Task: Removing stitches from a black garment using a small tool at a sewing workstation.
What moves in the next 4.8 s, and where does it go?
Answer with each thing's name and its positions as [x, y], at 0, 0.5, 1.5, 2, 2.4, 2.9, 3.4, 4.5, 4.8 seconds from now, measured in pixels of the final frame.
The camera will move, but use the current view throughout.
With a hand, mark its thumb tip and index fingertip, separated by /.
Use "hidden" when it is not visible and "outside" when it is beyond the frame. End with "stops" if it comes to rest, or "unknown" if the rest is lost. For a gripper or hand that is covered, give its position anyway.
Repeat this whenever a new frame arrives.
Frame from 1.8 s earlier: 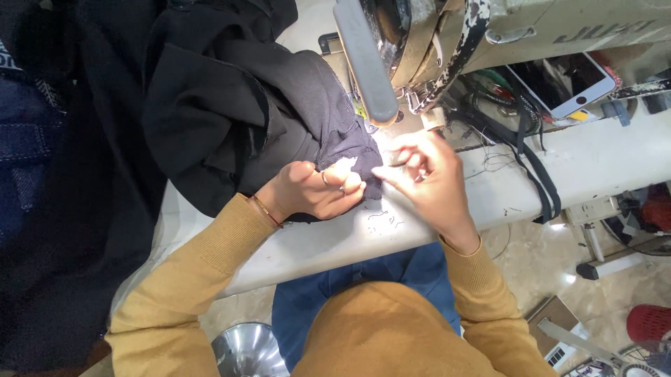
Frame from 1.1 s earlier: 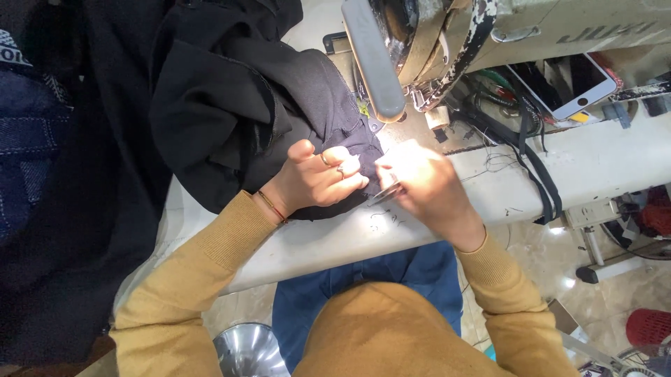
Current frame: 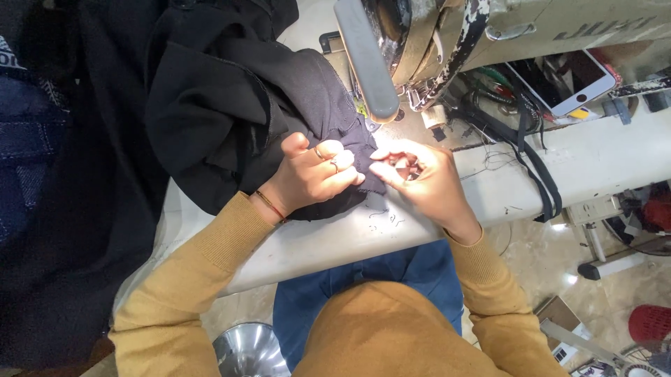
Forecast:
small metal thread snips: [409, 168] [393, 191] [416, 176] [389, 200] [433, 190] [420, 181] [445, 173] [422, 163] [422, 163]
left hand: [372, 173]/[355, 170] [371, 163]/[347, 166] [369, 161]/[348, 166] [375, 180]/[362, 178] [368, 170]/[363, 163] [366, 167]/[364, 160] [352, 148]/[351, 148] [355, 148]/[341, 141] [326, 135]/[325, 125]
right hand: [378, 164]/[383, 157] [370, 165]/[381, 167] [391, 168]/[393, 161] [361, 202]/[373, 163] [401, 186]/[411, 182] [383, 180]/[399, 157] [415, 156]/[419, 153] [387, 162]/[399, 164] [398, 156]/[411, 162]

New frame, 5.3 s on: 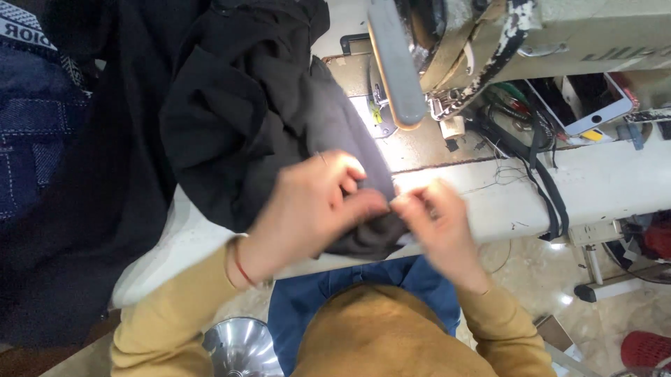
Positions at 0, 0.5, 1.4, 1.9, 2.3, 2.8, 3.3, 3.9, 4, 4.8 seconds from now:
black garment: [254, 131] [251, 147] [269, 147] [269, 121] [263, 120] [267, 124] [269, 118] [269, 125] [266, 123] [254, 114]
small metal thread snips: [402, 182] [361, 195] [398, 200] hidden hidden hidden hidden hidden hidden [389, 199]
left hand: [379, 187]/[351, 180] [318, 229]/[324, 217] [317, 205]/[321, 195] [354, 148]/[349, 153] [353, 125]/[354, 142] [370, 169]/[363, 155] [360, 147]/[362, 150] [362, 143]/[362, 142] [372, 174]/[362, 152] [309, 192]/[256, 187]
right hand: [398, 198]/[396, 202] [354, 194]/[322, 163] [376, 202]/[368, 193] [394, 195]/[395, 204] [346, 211]/[341, 190] [412, 145]/[403, 135] [407, 172]/[398, 147] [395, 204]/[393, 165] [392, 178]/[397, 146] [358, 198]/[366, 200]

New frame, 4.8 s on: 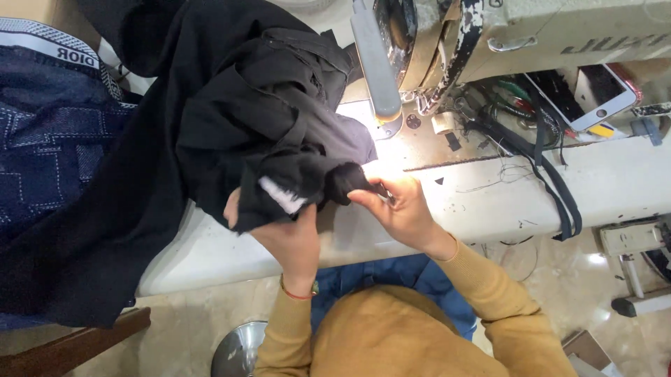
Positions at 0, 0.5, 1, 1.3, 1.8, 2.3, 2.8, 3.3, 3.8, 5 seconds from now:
black garment: [257, 115] [267, 116] [263, 119] [271, 115] [266, 115] [261, 112] [262, 106] [255, 109] [250, 127] [250, 124]
small metal thread snips: [384, 193] hidden hidden hidden hidden [414, 164] [388, 179] [372, 154] [372, 158] [370, 159]
left hand: [308, 186]/[259, 180] [269, 139]/[239, 132] [372, 160]/[360, 131] [371, 149]/[366, 144] [360, 140]/[360, 136] [363, 149]/[350, 146] [344, 136]/[345, 127] [343, 138]/[346, 130] [352, 140]/[345, 131] [349, 138]/[334, 145]
right hand: [354, 192]/[362, 194] [376, 158]/[374, 149] [391, 153]/[393, 150] [401, 148]/[401, 141] [366, 166]/[385, 138] [400, 170]/[409, 133] [387, 160]/[376, 132] [365, 156]/[373, 187] [368, 162]/[368, 160] [370, 161]/[358, 143]

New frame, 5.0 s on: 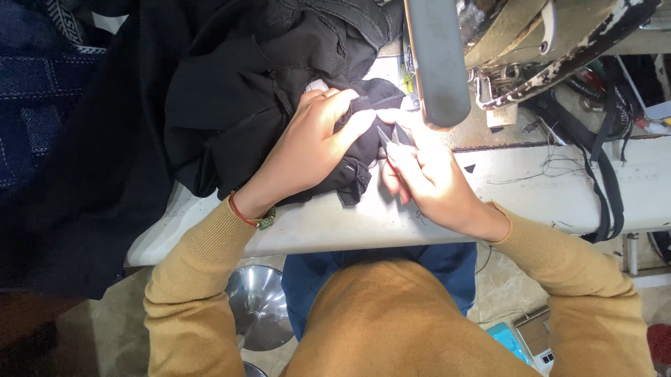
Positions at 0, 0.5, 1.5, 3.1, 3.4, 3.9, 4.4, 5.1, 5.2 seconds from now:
black garment: [241, 89] [242, 91] [241, 94] [57, 233] [108, 189] [223, 83] [221, 82] [230, 79] [225, 75]
small metal thread snips: [392, 145] [403, 144] [396, 146] hidden hidden hidden [402, 139] [418, 136] [421, 137]
left hand: [368, 115]/[348, 122] [372, 120]/[365, 116] [373, 123]/[367, 115] unknown
right hand: [393, 149]/[379, 122] [401, 144]/[383, 122] [398, 154]/[383, 123] [85, 304]/[100, 301] [257, 154]/[254, 127] [415, 112]/[416, 109] [379, 127]/[386, 132] [397, 129]/[397, 130] [398, 139]/[402, 128]

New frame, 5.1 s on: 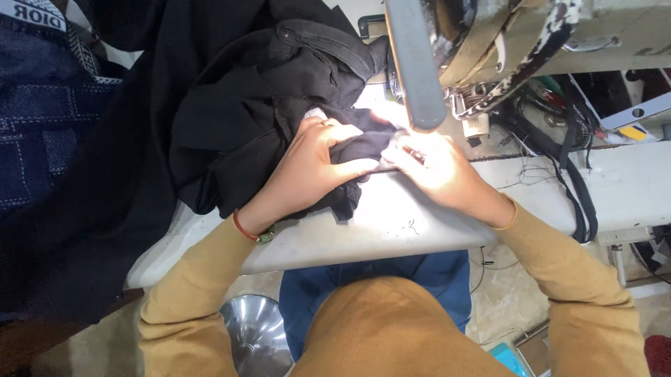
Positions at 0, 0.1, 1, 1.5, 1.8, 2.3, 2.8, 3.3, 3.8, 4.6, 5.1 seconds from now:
black garment: [246, 108] [242, 105] [249, 81] [252, 81] [253, 80] [250, 81] [251, 77] [253, 82] [249, 87] stops
small metal thread snips: [411, 153] [413, 154] [390, 158] [391, 159] [391, 158] [391, 159] [386, 149] [393, 163] [409, 160] [400, 158] [382, 162]
left hand: [373, 167]/[361, 142] [362, 153]/[358, 151] [362, 164]/[346, 173] [361, 163]/[346, 176] [354, 161]/[345, 178] [355, 162]/[347, 179] [357, 166]/[353, 181] [358, 170]/[351, 185] [357, 171]/[351, 186] [356, 173]/[347, 190] [355, 167]/[349, 185]
right hand: [392, 147]/[392, 148] [393, 156]/[396, 147] [382, 162]/[404, 202] [380, 163]/[410, 208] [381, 162]/[408, 206] [384, 162]/[413, 204] [400, 155]/[407, 179] [370, 161]/[374, 157] [377, 166]/[388, 154] [393, 152]/[401, 154] [376, 170]/[392, 155]

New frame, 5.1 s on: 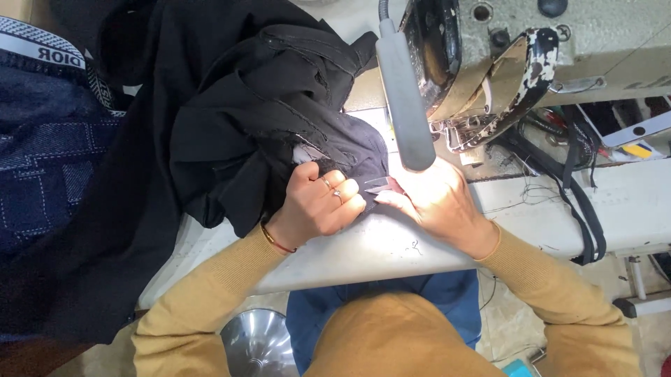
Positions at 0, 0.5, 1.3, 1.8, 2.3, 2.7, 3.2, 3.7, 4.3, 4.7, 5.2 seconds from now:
small metal thread snips: [382, 185] [406, 183] [385, 182] [386, 180] [400, 176] [384, 179] [399, 175] [398, 176] [401, 174] [398, 183] [377, 186]
left hand: [353, 193]/[349, 210] [355, 172]/[363, 176] [355, 156]/[363, 171] [354, 156]/[364, 166] [351, 154]/[363, 162] [352, 154]/[363, 161] [352, 156]/[363, 164] [354, 155]/[368, 160] [358, 154]/[369, 161] [354, 157]/[361, 166] [355, 156]/[361, 164]
right hand: [375, 193]/[391, 178] [387, 191]/[388, 173] [381, 181]/[385, 222] [379, 180]/[398, 232] [401, 172]/[394, 200] [385, 184]/[364, 195] [401, 172]/[391, 193] [373, 173]/[380, 165] [392, 164]/[395, 159] [377, 171]/[380, 167] [381, 175]/[392, 165]

